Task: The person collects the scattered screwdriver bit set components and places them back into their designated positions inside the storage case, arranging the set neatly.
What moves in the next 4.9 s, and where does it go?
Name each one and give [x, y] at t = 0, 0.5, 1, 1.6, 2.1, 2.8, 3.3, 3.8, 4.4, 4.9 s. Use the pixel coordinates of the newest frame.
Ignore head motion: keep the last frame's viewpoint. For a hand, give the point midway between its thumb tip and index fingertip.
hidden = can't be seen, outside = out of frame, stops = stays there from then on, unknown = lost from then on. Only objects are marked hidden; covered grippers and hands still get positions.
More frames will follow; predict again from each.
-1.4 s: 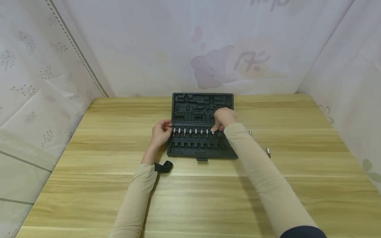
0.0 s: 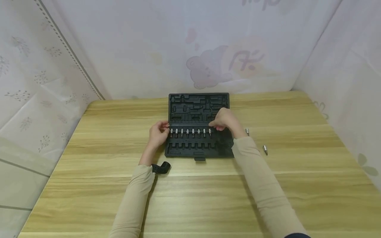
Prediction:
silver socket bit with black tip: [248, 132] [248, 132] [248, 132] [248, 132] [248, 134] [248, 134] [247, 134] [242, 134] [234, 133] [229, 132]
right hand: [220, 127] [229, 125] [240, 125] [253, 128] [256, 132] [256, 134] [255, 133] [249, 132] [242, 130] [236, 130]

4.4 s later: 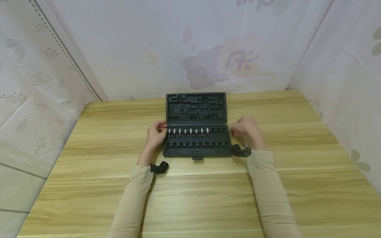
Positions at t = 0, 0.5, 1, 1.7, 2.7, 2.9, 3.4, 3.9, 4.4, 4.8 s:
silver socket bit with black tip: [232, 132] [226, 131] [222, 131] [215, 131] stops
right hand: [239, 129] [233, 129] [229, 130] [221, 129] [223, 126] [224, 124] [224, 125] [224, 128] stops

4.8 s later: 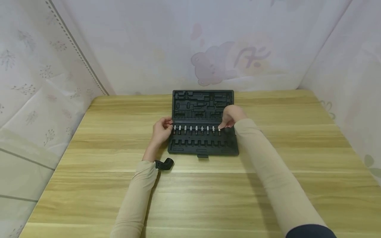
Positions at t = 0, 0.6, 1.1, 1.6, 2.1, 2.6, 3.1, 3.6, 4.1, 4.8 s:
right hand: [229, 128] [230, 128] [229, 128] [229, 128] [229, 127] [232, 124] [237, 123] [246, 124] [258, 132] [264, 146]

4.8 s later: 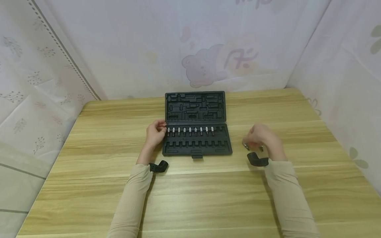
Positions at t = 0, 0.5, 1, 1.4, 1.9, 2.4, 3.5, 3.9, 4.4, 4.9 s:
silver socket bit with black tip: [246, 145] [246, 147] [245, 143] [239, 136] [229, 133] [222, 131] [218, 130] stops
right hand: [256, 144] [255, 146] [253, 141] [249, 136] [236, 131] [229, 130] [228, 127] [229, 125] [230, 122] [228, 130]

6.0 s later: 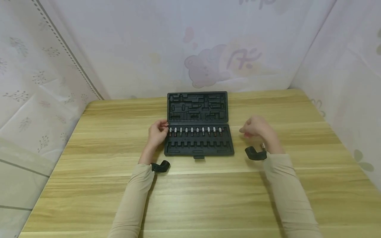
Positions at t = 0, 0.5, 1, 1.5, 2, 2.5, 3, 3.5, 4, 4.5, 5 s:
silver socket bit with black tip: [263, 147] [263, 147] [263, 147] [264, 149] [263, 149] [253, 143] [238, 134] [229, 131] [226, 131] stops
right hand: [250, 133] [264, 140] [272, 145] [273, 149] [271, 148] [262, 141] [248, 134] [236, 130] stops

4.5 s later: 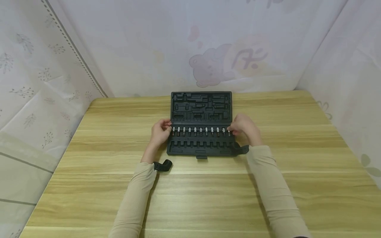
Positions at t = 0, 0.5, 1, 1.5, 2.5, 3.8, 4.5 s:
right hand: [238, 131] [238, 130] [238, 130] [239, 118] [238, 105] [240, 103] [244, 109]

